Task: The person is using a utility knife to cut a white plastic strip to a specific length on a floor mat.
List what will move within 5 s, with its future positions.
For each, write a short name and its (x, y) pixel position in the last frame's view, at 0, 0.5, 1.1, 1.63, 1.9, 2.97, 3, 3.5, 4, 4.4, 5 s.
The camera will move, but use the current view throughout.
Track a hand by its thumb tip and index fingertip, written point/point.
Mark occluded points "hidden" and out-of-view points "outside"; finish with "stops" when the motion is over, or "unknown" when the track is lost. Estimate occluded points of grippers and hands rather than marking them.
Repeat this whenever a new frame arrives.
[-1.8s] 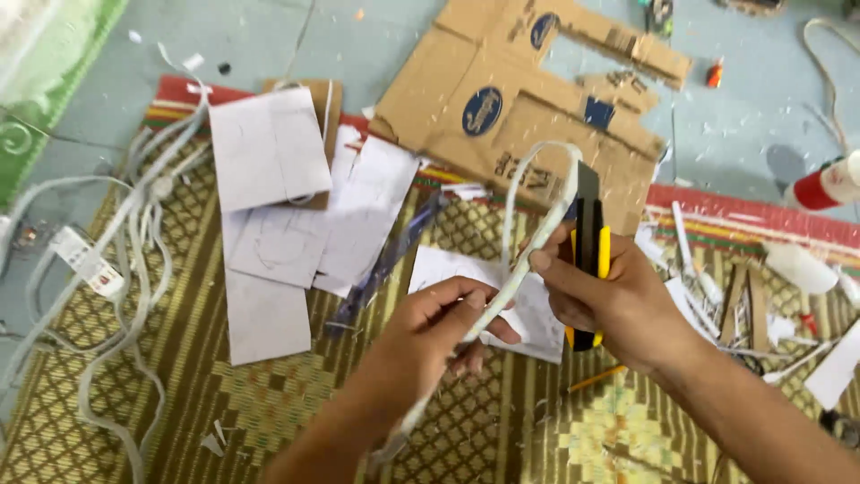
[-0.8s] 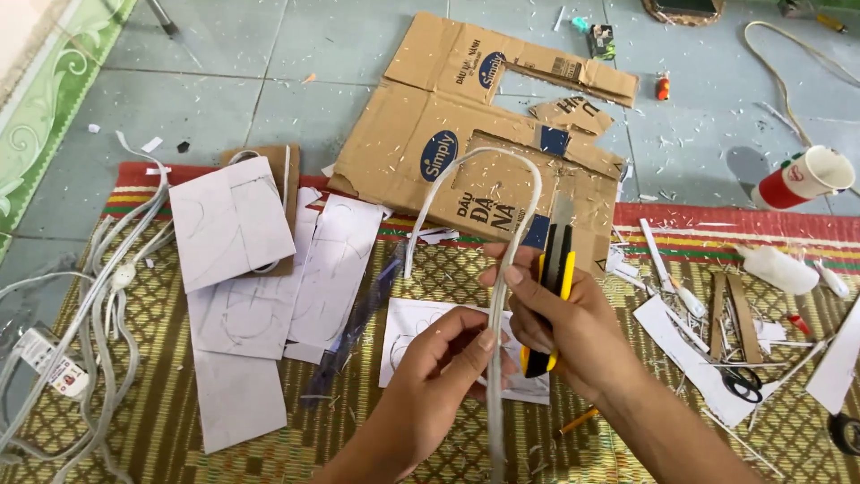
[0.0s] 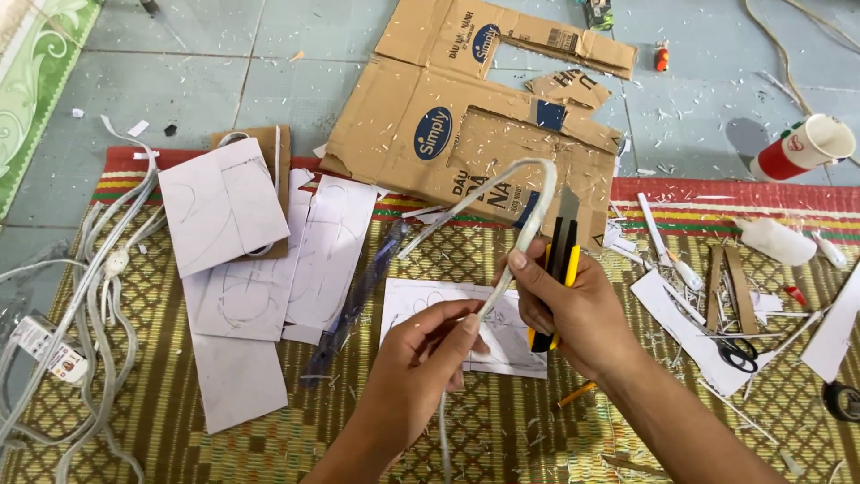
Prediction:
white plastic strip: (513, 263) (512, 278) (519, 281) (525, 287) (503, 281) (474, 277) (474, 278) (482, 279) (464, 286) (464, 282) (484, 285)
yellow and black utility knife: (560, 262) (574, 268) (567, 275) (574, 279) (552, 275) (512, 313) (512, 313) (514, 323) (613, 274) (525, 335) (528, 328)
left hand: (472, 326)/(488, 312) (465, 329)/(467, 328) (460, 335)/(456, 337) (467, 345)/(467, 321) (478, 343)/(478, 306) (461, 325)/(464, 285) (460, 325)/(465, 284) (465, 331)/(483, 287) (439, 356)/(452, 311) (460, 355)/(458, 289) (481, 369)/(479, 295)
right hand: (517, 264)/(514, 271) (525, 279)/(519, 276) (523, 288)/(507, 276) (533, 291)/(521, 277) (504, 295)/(490, 270) (497, 317)/(512, 313) (496, 320)/(513, 314) (495, 328)/(527, 324) (595, 271)/(599, 278) (506, 339)/(517, 338) (510, 331)/(522, 332)

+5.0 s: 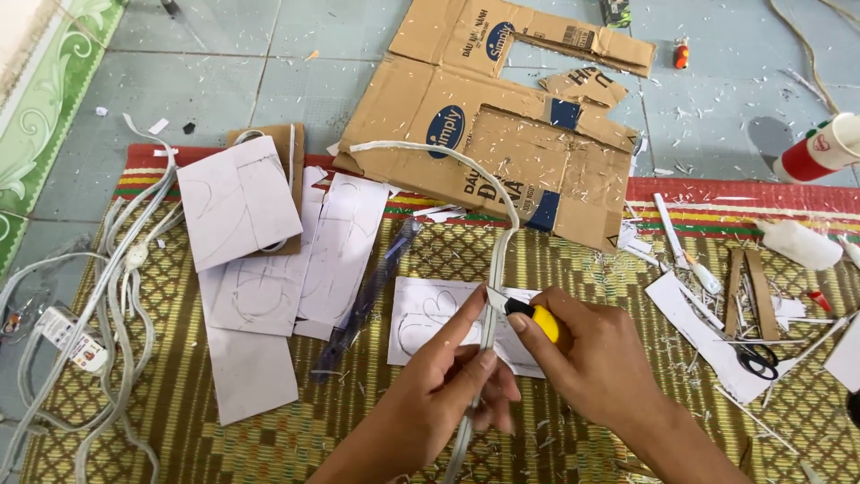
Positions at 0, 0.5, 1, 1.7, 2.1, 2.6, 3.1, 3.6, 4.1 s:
yellow and black utility knife: (540, 320) (529, 338) (526, 340) (537, 333) (531, 332) (528, 333) (648, 261) (525, 326) (578, 258)
left hand: (491, 357)/(490, 286) (484, 343)/(484, 275) (480, 351)/(493, 284) (478, 339)/(490, 323) (480, 340)/(495, 298) (472, 337)/(488, 286) (461, 363)/(480, 305) (474, 330)/(487, 279) (481, 368)/(493, 315)
right hand: (522, 322)/(534, 324) (510, 346)/(527, 343) (507, 345)/(528, 343) (514, 340)/(536, 336) (511, 338)/(533, 334) (507, 335)/(531, 337) (632, 255)/(635, 273) (502, 329)/(526, 327) (559, 256)/(570, 273)

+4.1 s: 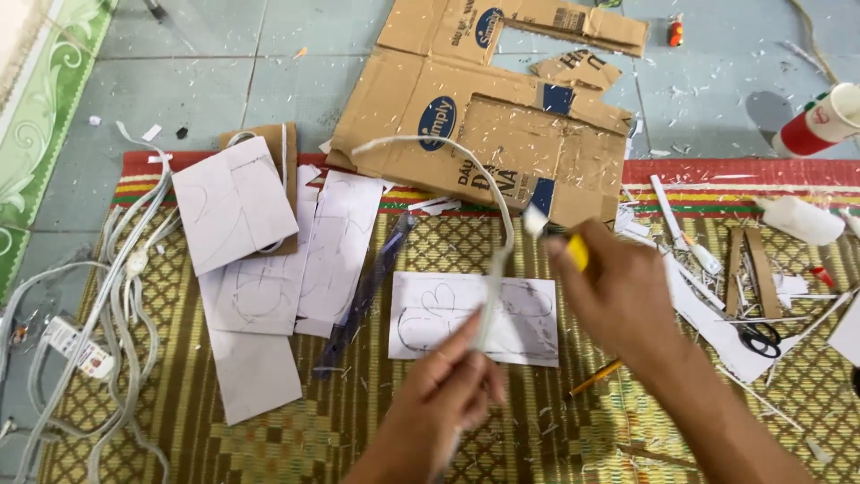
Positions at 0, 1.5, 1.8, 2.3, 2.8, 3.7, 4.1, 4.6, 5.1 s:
white plastic strip: (494, 280) (502, 269) (501, 265) (494, 264) (488, 261) (514, 272) (488, 268) (475, 252) (495, 274)
yellow and black utility knife: (572, 247) (550, 279) (554, 272) (529, 291) (524, 308) (555, 248) (523, 319) (510, 301) (569, 249)
left hand: (477, 361)/(488, 307) (478, 336)/(491, 292) (481, 344)/(493, 307) (477, 303)/(491, 278) (479, 306)/(488, 265) (496, 348)/(507, 305) (476, 309)/(487, 274) (467, 298)/(471, 269) (471, 324)/(487, 294)
right hand: (553, 246)/(565, 263) (515, 278)/(503, 267) (513, 288)/(507, 271) (521, 297)/(513, 296) (507, 312)/(531, 319) (542, 248)/(552, 271) (507, 322)/(524, 334) (493, 302)/(513, 312) (556, 241)/(554, 277)

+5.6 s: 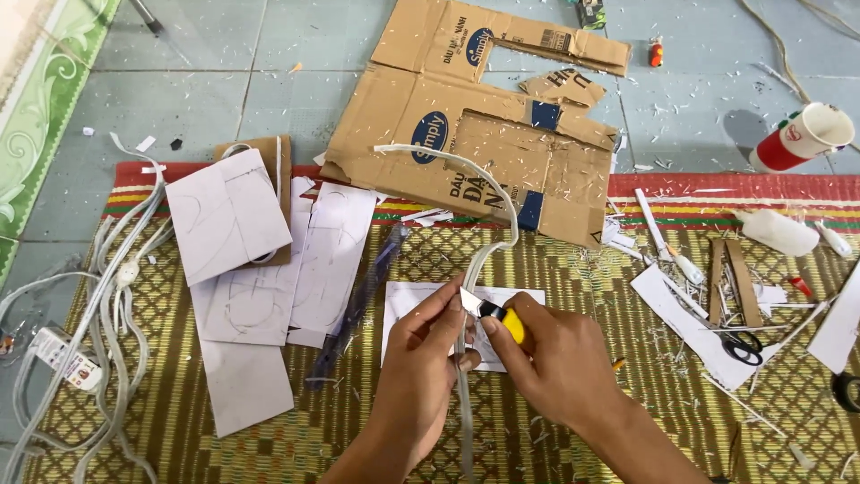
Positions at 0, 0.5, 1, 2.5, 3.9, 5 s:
white plastic strip: (472, 276) (476, 279) (489, 293) (466, 271) (492, 281) (479, 277)
yellow and black utility knife: (508, 321) (508, 326) (585, 239) (491, 316) (528, 274) (529, 309)
left hand: (456, 308)/(474, 277) (459, 308)/(477, 283) (463, 338)/(482, 313) (445, 317)/(458, 293) (477, 313)/(491, 297) (470, 296)/(481, 297)
right hand: (492, 323)/(507, 331) (493, 328)/(508, 330) (580, 234)/(568, 276) (473, 318)/(491, 329) (546, 234)/(514, 264) (514, 305)/(505, 307)

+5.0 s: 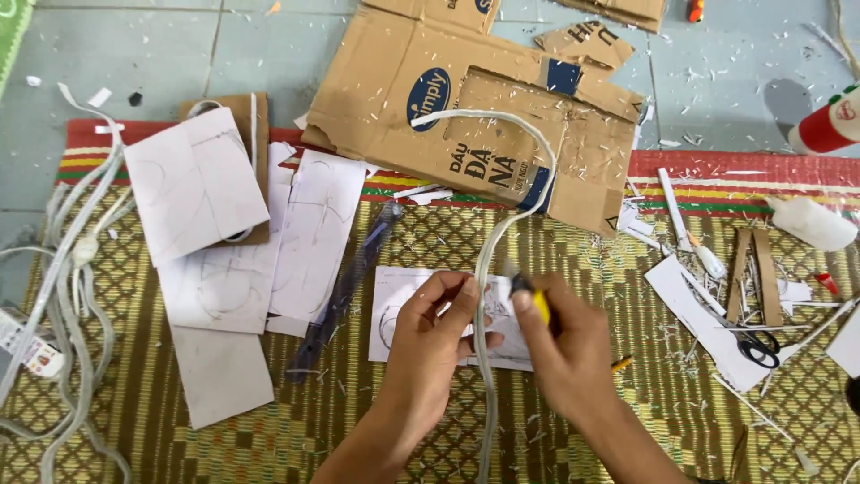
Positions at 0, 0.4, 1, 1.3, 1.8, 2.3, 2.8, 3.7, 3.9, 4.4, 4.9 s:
white plastic strip: (482, 266) (503, 290) (491, 296) (489, 301) (496, 302) (491, 302) (490, 298) (515, 270) (510, 271) (482, 276) (467, 248)
yellow and black utility knife: (536, 304) (526, 338) (513, 338) (514, 339) (515, 340) (512, 348) (510, 346) (543, 310) (538, 306) (516, 313) (532, 303)
left hand: (471, 289)/(483, 288) (494, 306)/(510, 320) (472, 313)/(496, 331) (469, 340)/(488, 369) (477, 315)/(493, 336) (477, 305)/(496, 328) (475, 312)/(496, 335) (500, 356)/(507, 355) (487, 344)/(490, 325) (482, 357)/(491, 356) (464, 210)/(469, 225)
right hand: (520, 300)/(510, 300) (509, 332)/(514, 363) (497, 339)/(497, 349) (526, 291)/(510, 318) (505, 345)/(501, 356) (496, 348)/(497, 355) (495, 343)/(495, 348) (512, 306)/(478, 278) (503, 310)/(489, 262) (485, 312)/(461, 281) (535, 191)/(518, 250)

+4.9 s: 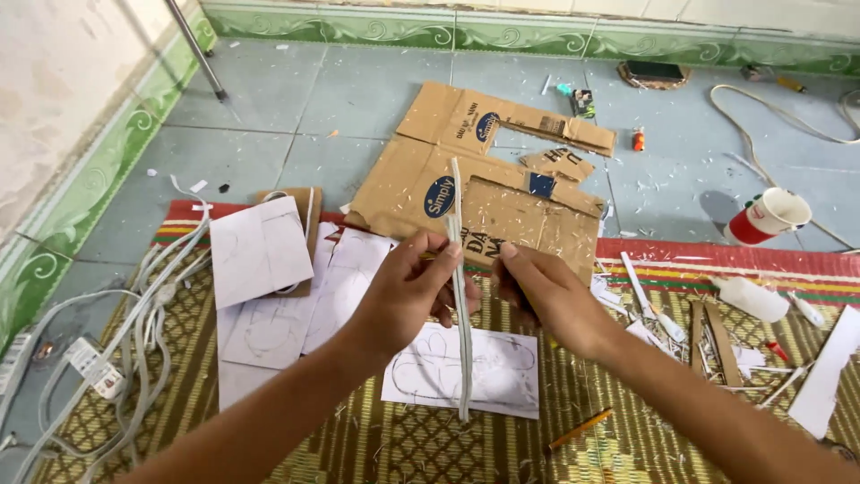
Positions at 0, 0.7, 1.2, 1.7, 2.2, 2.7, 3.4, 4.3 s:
white plastic strip: (458, 276) (496, 281) (527, 298) (508, 286) (503, 284) (497, 282) (501, 285) (507, 289)
yellow and black utility knife: (511, 341) (529, 320) (562, 306) (546, 335) (537, 319) (531, 324) (534, 326) (567, 269)
left hand: (457, 247)/(461, 262) (495, 309)/(498, 286) (518, 343)/(532, 313) (502, 322)/(501, 285) (495, 315)/(498, 279) (487, 313)/(492, 274) (489, 316)/(506, 277) (486, 319)/(507, 280)
right hand: (507, 244)/(498, 289) (519, 323)/(514, 323) (550, 305)/(543, 308) (533, 335)/(531, 331) (526, 319)/(528, 315) (517, 321)/(516, 324) (519, 323)/(518, 322) (575, 273)/(548, 302)

